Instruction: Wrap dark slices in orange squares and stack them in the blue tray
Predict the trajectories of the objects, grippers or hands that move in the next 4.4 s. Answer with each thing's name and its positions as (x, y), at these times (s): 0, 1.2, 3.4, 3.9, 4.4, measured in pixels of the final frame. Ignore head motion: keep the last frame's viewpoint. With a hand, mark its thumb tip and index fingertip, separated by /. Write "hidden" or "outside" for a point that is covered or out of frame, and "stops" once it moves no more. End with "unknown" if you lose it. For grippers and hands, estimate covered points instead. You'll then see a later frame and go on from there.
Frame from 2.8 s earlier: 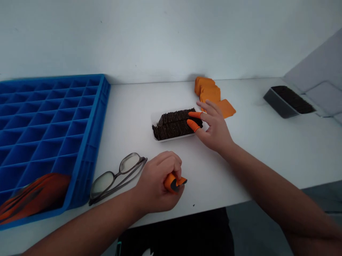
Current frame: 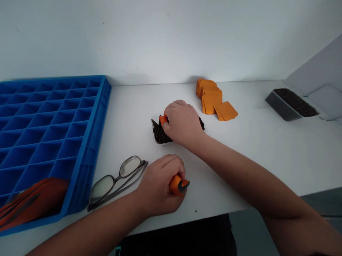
orange square pouch: (178, 185) (177, 183) (167, 163) (168, 166) (166, 170)
left hand: (177, 184)/(180, 181) (176, 180)/(179, 179) (179, 181)/(176, 152) (178, 177)/(169, 150) (176, 180)/(169, 152)

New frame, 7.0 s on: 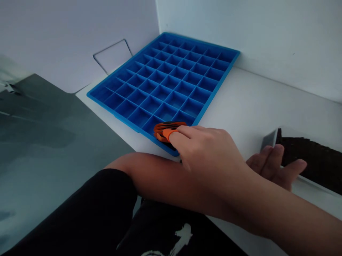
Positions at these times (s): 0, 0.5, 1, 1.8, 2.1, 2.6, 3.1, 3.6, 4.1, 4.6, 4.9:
left hand: (290, 184)/(301, 162) (286, 180)/(295, 161) (300, 182)/(299, 159) (292, 181)/(295, 157) (298, 183)/(298, 159) (301, 194)/(303, 162) (299, 192)/(303, 163) (290, 184)/(295, 162) (287, 187)/(292, 162) (282, 179)/(296, 162) (272, 176)/(297, 162)
right hand: (186, 142)/(179, 148) (177, 136)/(175, 143) (185, 141)/(175, 141) (182, 134)/(180, 143) (178, 139)/(175, 144) (181, 139)/(178, 141) (181, 141)/(178, 126) (178, 136)/(177, 129) (170, 142)/(174, 124) (175, 137)/(171, 126) (174, 139)/(170, 115)

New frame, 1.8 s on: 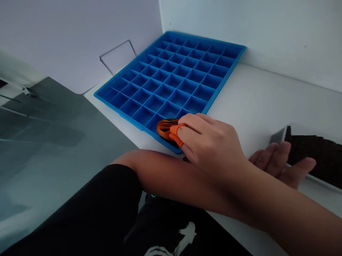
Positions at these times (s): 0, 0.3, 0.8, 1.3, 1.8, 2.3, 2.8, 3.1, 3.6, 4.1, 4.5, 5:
left hand: (302, 181)/(305, 156) (309, 183)/(309, 157) (312, 194)/(314, 161) (310, 192)/(314, 161) (300, 184)/(305, 160) (296, 187)/(302, 161) (291, 179)/(307, 160) (280, 176)/(308, 161) (299, 214)/(303, 151) (298, 209)/(305, 147) (300, 208)/(309, 148) outside/(341, 165)
right hand: (184, 131)/(183, 140) (180, 136)/(178, 141) (184, 136)/(181, 138) (184, 138)/(181, 123) (181, 133)/(180, 126) (173, 140)/(177, 122) (178, 135)/(174, 124) (177, 136)/(173, 113) unknown

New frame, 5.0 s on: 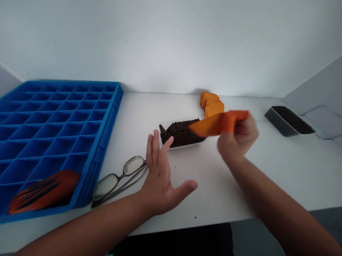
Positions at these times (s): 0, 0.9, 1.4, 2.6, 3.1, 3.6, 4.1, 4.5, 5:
orange square pouch: (209, 126) (180, 158) (191, 156) (186, 170) (190, 187) (188, 193) (182, 171) (182, 175) (179, 171)
left hand: (194, 179)/(171, 140) (177, 164)/(187, 165) (190, 177)/(171, 152) (177, 187)/(183, 158) (197, 208)/(182, 173) (206, 224)/(182, 162) (180, 189)/(179, 160) (190, 190)/(178, 156) (188, 181)/(184, 147)
right hand: (226, 117)/(224, 121) (176, 161)/(180, 161) (180, 159)/(201, 164) (213, 189)/(194, 174) unknown

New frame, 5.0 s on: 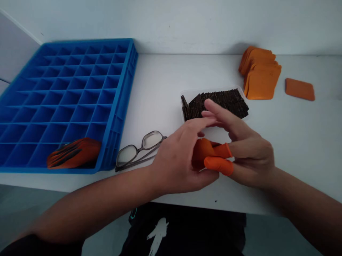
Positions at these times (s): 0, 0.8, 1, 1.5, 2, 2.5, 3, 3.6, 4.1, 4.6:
orange square pouch: (203, 153) (202, 148) (202, 142) (212, 146) (208, 155) (208, 156) (200, 151) (199, 150) (205, 154) (209, 159)
left hand: (216, 167)/(220, 125) (202, 152)/(200, 126) (201, 149)/(199, 121) (212, 148)/(217, 119) (217, 168)/(222, 133) (213, 169)/(218, 137) (201, 157)/(206, 146) (201, 150)/(198, 150) (203, 159)/(203, 153) (209, 163)/(208, 156)
right hand: (207, 164)/(207, 164) (199, 169)/(204, 156) (204, 148)/(211, 151) (216, 148)/(218, 164) (247, 196)/(217, 169) (249, 187)/(229, 165) (256, 175)/(234, 168) (251, 135)/(230, 123) (175, 103)/(194, 105) (188, 103)/(196, 105)

